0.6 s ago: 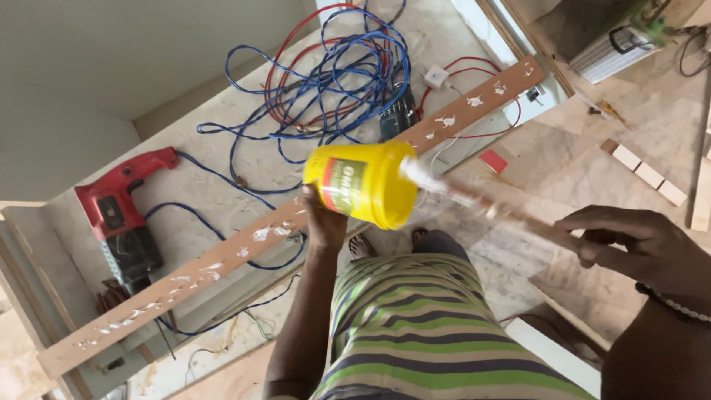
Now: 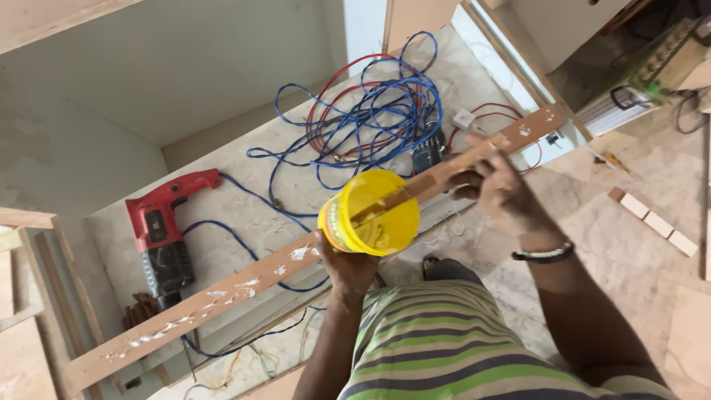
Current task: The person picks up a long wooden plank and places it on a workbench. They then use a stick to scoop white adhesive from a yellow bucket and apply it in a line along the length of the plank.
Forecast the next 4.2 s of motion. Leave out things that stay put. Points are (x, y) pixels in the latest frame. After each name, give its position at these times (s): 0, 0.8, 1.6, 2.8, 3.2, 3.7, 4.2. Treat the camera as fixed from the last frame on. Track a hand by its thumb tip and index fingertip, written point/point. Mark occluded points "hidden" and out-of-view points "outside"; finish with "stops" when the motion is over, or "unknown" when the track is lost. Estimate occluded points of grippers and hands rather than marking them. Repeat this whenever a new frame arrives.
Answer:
yellow adhesive bucket: (369, 213) (444, 138) (444, 58) (443, 51) (443, 51) (443, 51) hidden
wooden glue stick: (431, 179) (521, 48) (503, 19) (471, 33) (471, 33) hidden hidden
long wooden plank with glue dabs: (311, 248) (311, 248) (311, 248) (327, 247) outside outside outside
left hand: (314, 232)/(352, 201) (413, 163)/(452, 149) (352, 261)/(369, 226) (287, 287)/(294, 250) outside/(304, 371) outside outside
right hand: (498, 200)/(472, 137) (482, 145)/(465, 107) (459, 84)/(476, 46) (433, 212)/(407, 187) (484, 268)/(439, 240) outside/(354, 397) outside

